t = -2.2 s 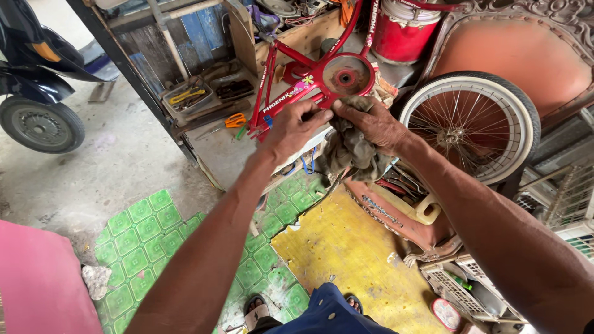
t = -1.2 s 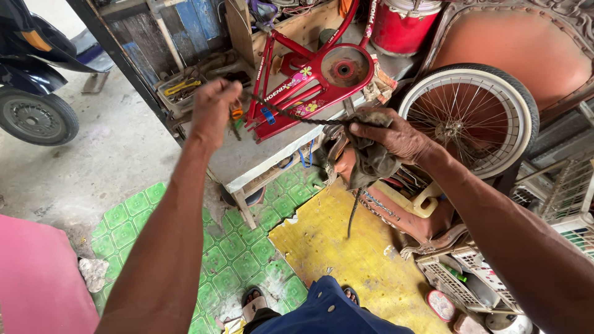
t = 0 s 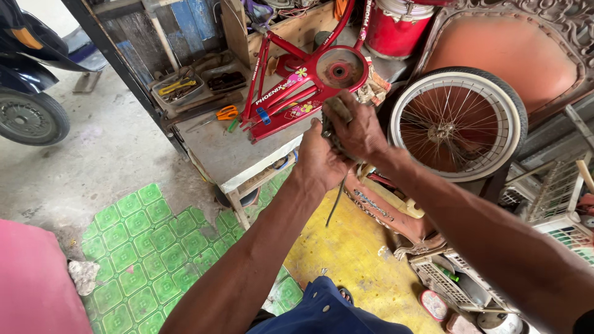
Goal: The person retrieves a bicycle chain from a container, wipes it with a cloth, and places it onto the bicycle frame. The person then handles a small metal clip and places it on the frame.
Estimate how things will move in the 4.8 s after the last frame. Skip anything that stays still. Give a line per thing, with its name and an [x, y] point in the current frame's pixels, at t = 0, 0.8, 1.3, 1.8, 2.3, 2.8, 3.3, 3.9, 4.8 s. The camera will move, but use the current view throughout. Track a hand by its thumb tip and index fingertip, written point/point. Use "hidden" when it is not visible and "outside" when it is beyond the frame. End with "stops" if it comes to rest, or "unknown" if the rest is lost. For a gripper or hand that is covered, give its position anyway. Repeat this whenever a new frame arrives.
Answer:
dark metal bicycle chain: [336, 199] [333, 193] [341, 186] [329, 159] [329, 116] [319, 114] [305, 125] [304, 160] [298, 144]
dirty olive-grey cloth: [338, 125] [340, 119] [357, 131] [359, 134] [368, 145] [376, 158] [378, 154] [358, 135] [343, 147]
left hand: [316, 117]/[350, 120] [286, 106]/[313, 102] [283, 99]/[310, 109] [328, 100]/[322, 127] [338, 84]/[320, 114] [291, 65]/[280, 96] [286, 85]/[273, 115] [339, 101]/[331, 120] [338, 94]/[328, 113]
right hand: [326, 112]/[327, 105] [333, 105]/[338, 104] [342, 100]/[343, 103] [336, 116]/[337, 116] [349, 130]/[347, 131] [362, 143]/[355, 144] [362, 127]/[361, 140] [350, 97]/[341, 113] [346, 92]/[331, 105]

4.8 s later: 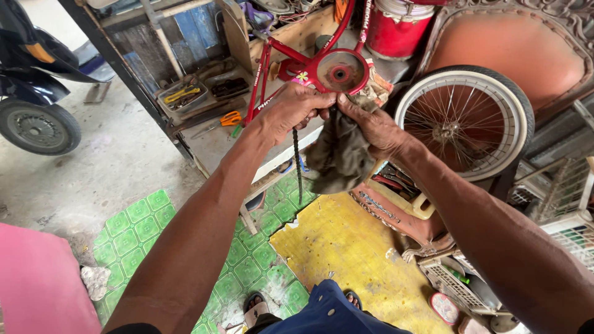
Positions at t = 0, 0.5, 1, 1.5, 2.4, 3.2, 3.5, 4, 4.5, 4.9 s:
dark metal bicycle chain: [296, 148] [304, 151] [302, 94] [299, 129] [349, 130] [320, 183] [322, 172] [288, 127] [293, 154] [320, 209]
dirty olive-grey cloth: [342, 150] [368, 150] [397, 168] [413, 147] [377, 120] [365, 136] [374, 146] [426, 198] [386, 174] [352, 169]
left hand: [334, 97]/[325, 116] [333, 91]/[322, 97] [261, 55]/[249, 62] [269, 102]/[268, 108] [345, 141]/[351, 136] [345, 127]/[338, 137] [364, 113]/[338, 128] [290, 21]/[278, 38] [324, 94]/[326, 106] [346, 147]/[350, 151]
right hand: [342, 96]/[328, 108] [355, 115]/[347, 126] [383, 149]/[380, 161] [404, 114]/[400, 145] [359, 71]/[357, 91] [340, 99]/[340, 114] [360, 109]/[353, 124] [418, 163]/[415, 174] [408, 124]/[394, 144] [358, 119]/[362, 127]

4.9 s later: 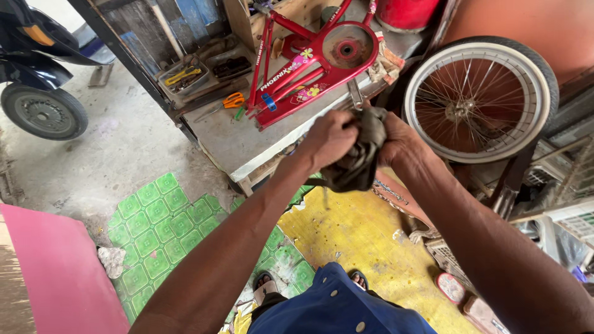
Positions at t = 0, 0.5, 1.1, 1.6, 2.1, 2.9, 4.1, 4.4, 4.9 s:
dark metal bicycle chain: [325, 195] [325, 189] [381, 125] [390, 129] [307, 160] [317, 182] [319, 185] [335, 180] [327, 188]
dirty olive-grey cloth: [358, 153] [385, 128] [404, 119] [432, 124] [438, 119] [350, 138] [360, 144] [363, 150] [366, 139]
left hand: [352, 131]/[356, 135] [371, 137]/[353, 145] [369, 135]/[357, 141] [370, 136]/[358, 142] [349, 121]/[345, 135] [358, 117]/[330, 135] [340, 109]/[326, 113] [360, 159]/[342, 101] [351, 143]/[344, 125]
right hand: [365, 100]/[370, 109] [396, 90]/[395, 94] [422, 79]/[417, 77] [452, 89]/[446, 82] [463, 86]/[452, 79] [336, 145]/[341, 138] [329, 141]/[333, 115] [336, 146]/[337, 125] [358, 125]/[359, 116]

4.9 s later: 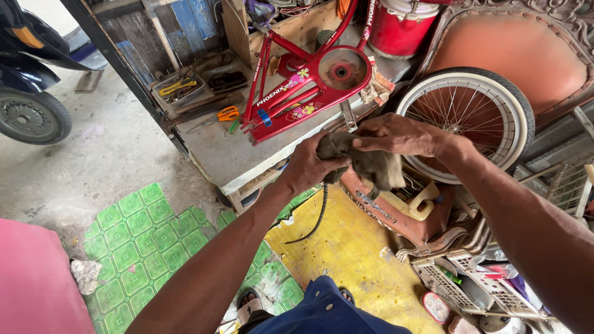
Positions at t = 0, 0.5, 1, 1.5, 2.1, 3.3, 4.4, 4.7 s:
dark metal bicycle chain: [323, 206] [304, 212] [310, 199] [304, 202] [314, 189] [317, 114] [314, 103] [310, 100]
dirty olive-grey cloth: [362, 160] [360, 151] [352, 146] [360, 117] [394, 104] [332, 162] [329, 154] [338, 160]
left hand: [349, 163]/[341, 145] [346, 149]/[341, 152] [328, 115]/[343, 118] [338, 126]/[336, 124] [327, 132]/[328, 134] [305, 89]/[299, 96] [305, 89]/[285, 83] [283, 74]/[270, 66]
right hand: [356, 146]/[355, 137] [361, 124]/[355, 128] [350, 124]/[352, 131] [381, 76]/[376, 97] [428, 66]/[405, 80] [332, 160]/[331, 151] [329, 143]/[326, 132] [336, 151]/[334, 140]

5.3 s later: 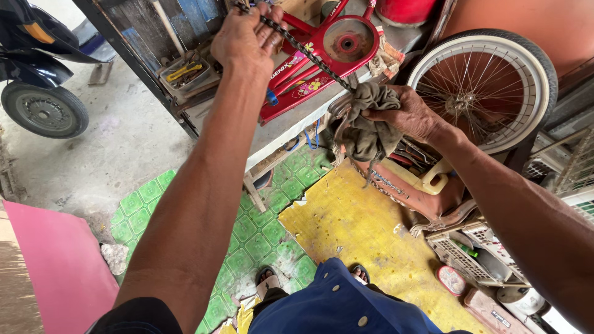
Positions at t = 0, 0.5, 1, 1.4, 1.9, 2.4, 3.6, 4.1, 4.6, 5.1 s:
dark metal bicycle chain: [311, 56] [294, 88] [337, 104] [353, 103] [353, 132] [329, 140] [353, 128] [346, 134] [350, 78] [324, 76]
dirty olive-grey cloth: [368, 123] [372, 117] [389, 90] [394, 87] [393, 98] [403, 115] [395, 118] [396, 125] [406, 125] [410, 129]
left hand: [255, 6]/[253, 1] [246, 46]/[249, 45] [295, 114]/[297, 115] [334, 119]/[337, 132] [367, 59]/[371, 76] [372, 60]/[360, 71] [365, 116]/[366, 108] [365, 94]/[360, 93] [338, 74]/[334, 78] [314, 64]/[312, 70]
right hand: [366, 118]/[360, 102] [375, 106]/[366, 95] [408, 51]/[392, 51] [406, 44]/[387, 49] [398, 56]/[382, 57] [403, 86]/[395, 85] [390, 94]/[381, 97] [391, 98]/[380, 95] [399, 104]/[390, 99] [402, 107]/[394, 103]

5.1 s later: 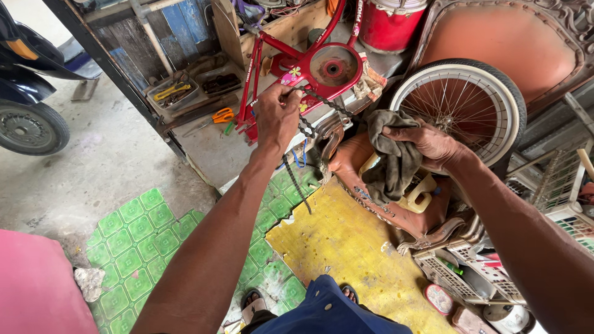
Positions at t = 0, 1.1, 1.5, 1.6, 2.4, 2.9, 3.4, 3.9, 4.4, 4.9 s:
dark metal bicycle chain: [311, 102] [332, 147] [343, 97] [343, 97] [317, 100] [307, 112] [304, 117] [297, 109] [303, 144] [309, 136]
dirty olive-grey cloth: [394, 153] [376, 138] [380, 140] [383, 144] [395, 150] [398, 148] [394, 156] [396, 140] [326, 120] [357, 129]
left hand: [301, 91]/[299, 96] [345, 119]/[347, 115] [339, 97]/[336, 96] [333, 92]/[329, 93] [312, 80]/[312, 85] [305, 78]/[308, 79] [302, 79]/[304, 78] [292, 74]/[295, 73] [307, 90]/[310, 90] [305, 97]/[309, 97]
right hand: [385, 132]/[377, 128] [366, 117]/[357, 114] [375, 118]/[366, 116] [378, 121]/[370, 118] [396, 125]/[387, 123] [402, 120]/[393, 119] [393, 138]/[386, 137] [391, 131]/[394, 122] [314, 120]/[322, 102] [358, 111]/[360, 101]

